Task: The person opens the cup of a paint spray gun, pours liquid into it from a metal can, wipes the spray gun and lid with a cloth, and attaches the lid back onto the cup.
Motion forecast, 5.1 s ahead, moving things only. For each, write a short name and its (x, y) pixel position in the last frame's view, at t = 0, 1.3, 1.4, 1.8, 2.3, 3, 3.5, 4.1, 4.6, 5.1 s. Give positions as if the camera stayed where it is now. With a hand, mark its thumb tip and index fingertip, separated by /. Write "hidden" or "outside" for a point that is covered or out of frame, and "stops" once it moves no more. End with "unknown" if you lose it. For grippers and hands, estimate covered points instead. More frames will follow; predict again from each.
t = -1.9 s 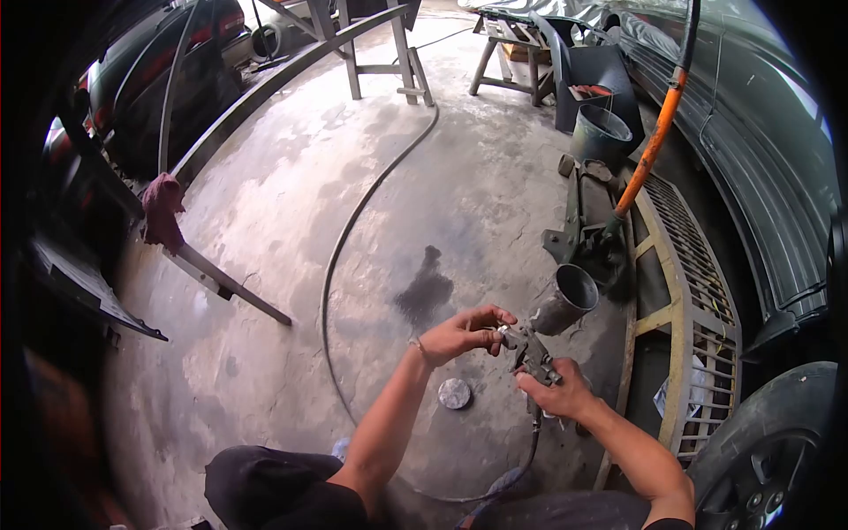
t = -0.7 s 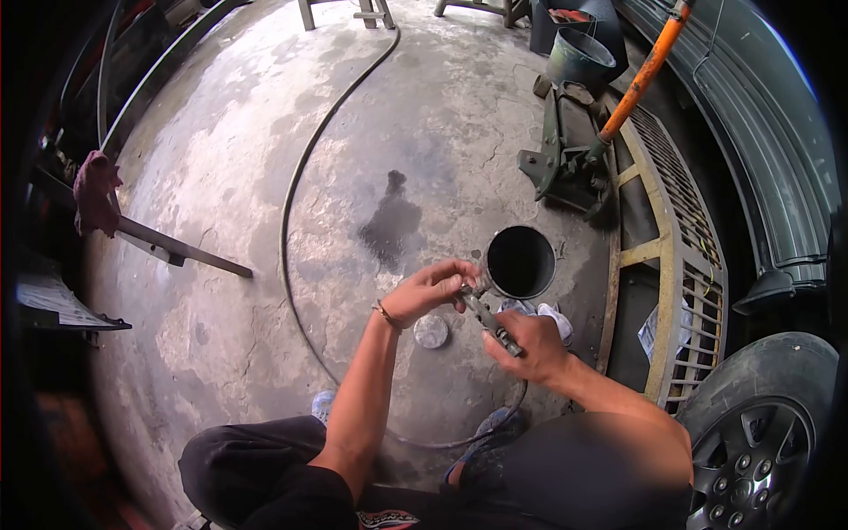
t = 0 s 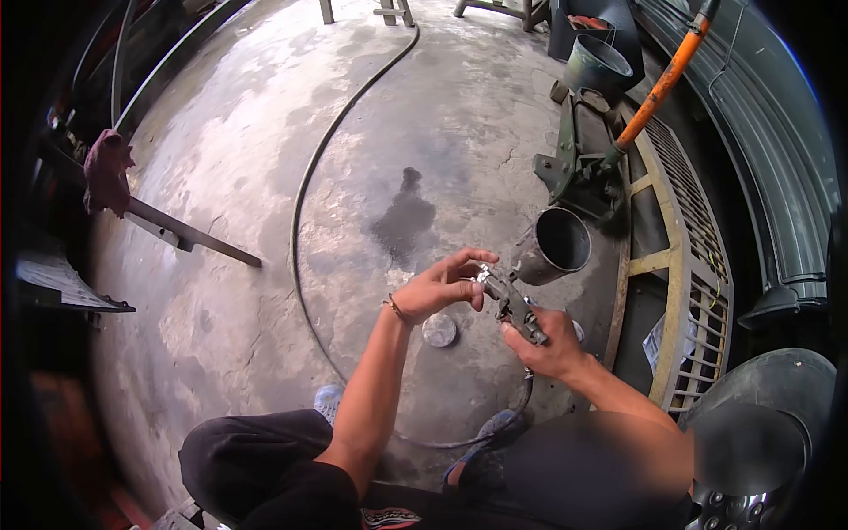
metal paint spray gun with cup: (523, 278) (526, 278) (524, 278) (527, 322) (524, 258) (511, 253) (517, 274) (519, 264) (531, 261) (523, 262)
white cloth: (575, 330) (575, 330) (575, 330) (575, 330) (575, 330) (545, 269) (535, 286) (554, 246) (568, 266) (554, 279)
left hand: (484, 280)/(496, 270) (463, 216)/(468, 230) (520, 216)/(524, 203) (558, 252)/(552, 243) (536, 282)/(519, 278) (519, 283)/(500, 278) (528, 294)/(505, 288) (513, 290)/(494, 282) (513, 284)/(506, 279) (511, 284)/(506, 286)
right hand: (508, 332)/(511, 322) (510, 333)/(514, 326) (508, 331)/(515, 327) (507, 330)/(515, 326) (513, 317)/(516, 293) (556, 252)/(550, 229) (568, 305)/(565, 300) (604, 253)/(578, 209) (586, 245)/(573, 224) (573, 227)/(550, 228)

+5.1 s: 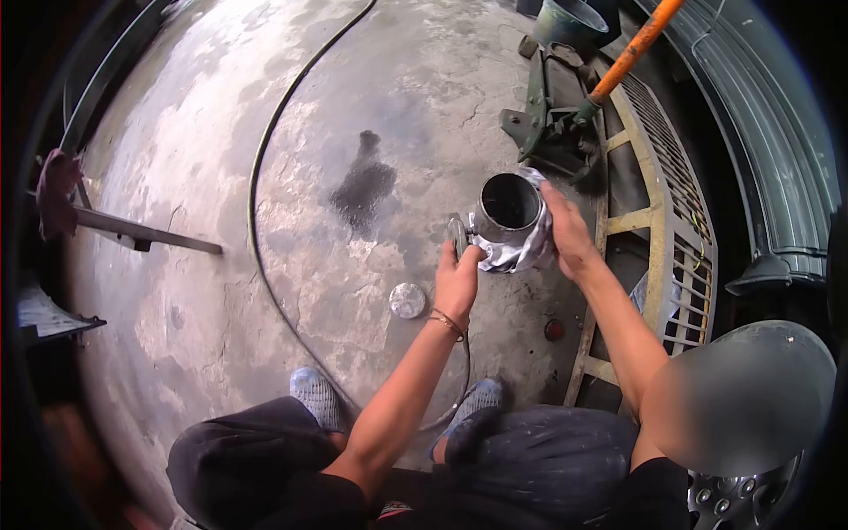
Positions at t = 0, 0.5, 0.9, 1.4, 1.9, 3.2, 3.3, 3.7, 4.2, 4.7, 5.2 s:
metal paint spray gun with cup: (490, 225) (495, 229) (490, 239) (493, 239) (499, 243) (497, 232) (505, 244) (546, 291) (534, 279) (508, 251) (494, 224)
white cloth: (523, 245) (540, 251) (498, 267) (537, 254) (550, 267) (525, 273) (572, 242) (495, 260) (492, 255) (585, 248) (529, 260)
left hand: (478, 249)/(473, 251) (485, 254)/(483, 251) (488, 263)/(467, 260) (483, 259)/(463, 259) (490, 265)/(468, 262) (487, 258)/(477, 255) (499, 271)/(481, 259) (530, 313)/(514, 282) (513, 300)/(509, 281) (495, 274)/(491, 267) (488, 256)/(459, 236)
right hand: (544, 185)/(519, 187) (553, 206)/(555, 194) (531, 202)/(514, 174) (542, 217)/(534, 188) (550, 211)/(549, 179) (560, 218)/(547, 213) (584, 192)/(564, 192) (510, 263)/(498, 254) (506, 253)/(496, 248) (591, 197)/(576, 197) (551, 238)/(550, 235)

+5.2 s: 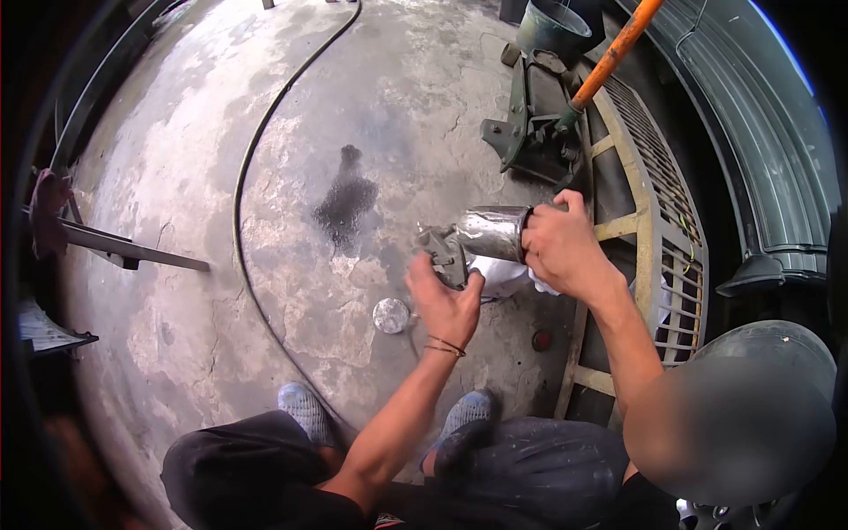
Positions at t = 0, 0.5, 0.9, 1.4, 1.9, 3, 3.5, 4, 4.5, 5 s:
metal paint spray gun with cup: (472, 238) (464, 239) (496, 210) (494, 184) stops
round metal cup lid: (391, 315) (391, 315) (391, 315) (391, 315) (391, 315) (527, 151) (513, 174) (432, 214) (433, 260) (440, 267)
white cloth: (506, 274) (501, 274) (543, 227) (578, 246) (610, 268) (544, 259) (551, 199) (480, 240) (424, 253) (447, 287)
left hand: (465, 271)/(435, 251) (465, 265)/(440, 253) (489, 232)/(481, 235) (486, 198)/(471, 212) (487, 189)/(464, 207) (531, 154)/(526, 135) (518, 159)/(523, 149) (392, 182)/(430, 188) (393, 213)/(431, 218) (395, 205)/(438, 211)
right hand: (529, 251)/(527, 248) (524, 243)/(512, 238) (570, 190)/(557, 179) (630, 210)/(601, 180) (669, 221)/(638, 179) (535, 209)/(525, 210) (537, 181)/(537, 172) (466, 224)/(471, 204) (398, 234)/(418, 230) (423, 242)/(433, 253)

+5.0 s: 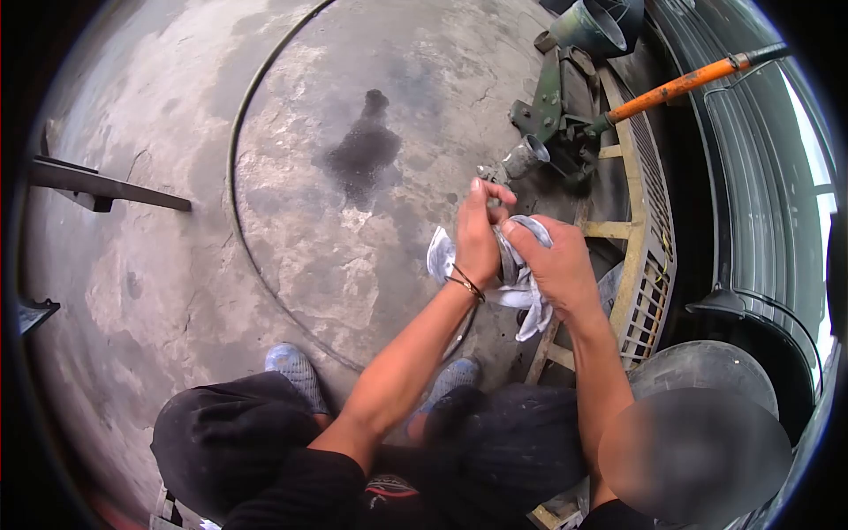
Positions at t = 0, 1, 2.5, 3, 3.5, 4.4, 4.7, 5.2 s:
round metal cup lid: (505, 252) hidden (508, 225) (504, 229) (538, 229) (498, 224) (500, 224) (495, 233)
white cloth: (522, 276) (548, 320) (514, 203) (456, 252) (474, 259) (496, 274) (500, 267) (503, 266)
left hand: (471, 181)/(504, 195) (561, 255)/(560, 213) (454, 194)/(524, 183) (482, 200)/(531, 199) (533, 203)/(526, 189) (479, 190)/(516, 204) (483, 191)/(524, 206) (479, 199)/(516, 210)
right hand: (510, 230)/(507, 239) (557, 257)/(546, 267) (519, 227)/(512, 193) (517, 238)/(509, 208) (554, 229)/(544, 220) (514, 271)/(500, 255) (525, 259)/(509, 243) (524, 259)/(510, 243)

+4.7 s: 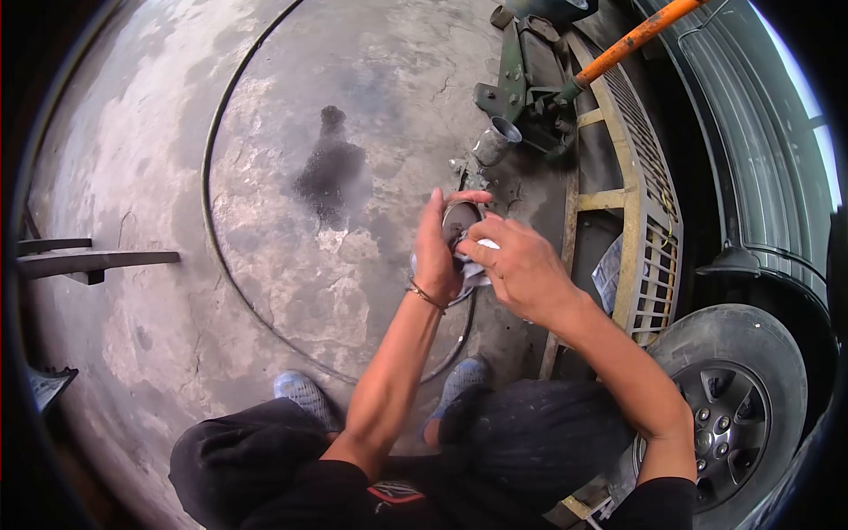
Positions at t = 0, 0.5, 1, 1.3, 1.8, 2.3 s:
metal paint spray gun with cup: (482, 156) (482, 156) (482, 156) (482, 156) (476, 171) (486, 176)
round metal cup lid: (460, 225) (458, 235) (476, 249) (436, 206) (530, 130) (520, 144)
white cloth: (474, 268) (479, 265) (491, 287) (470, 262) (460, 275) (460, 275)
left hand: (435, 193)/(485, 199) (435, 202)/(478, 205) (462, 222)/(492, 222) (441, 183)/(440, 181) (540, 150)/(544, 126) (524, 160)/(537, 136)
right hand: (493, 258)/(472, 244) (494, 257)/(476, 242) (499, 268)/(494, 264) (480, 211)/(499, 214) (469, 202)/(474, 211) (476, 212)/(482, 221)

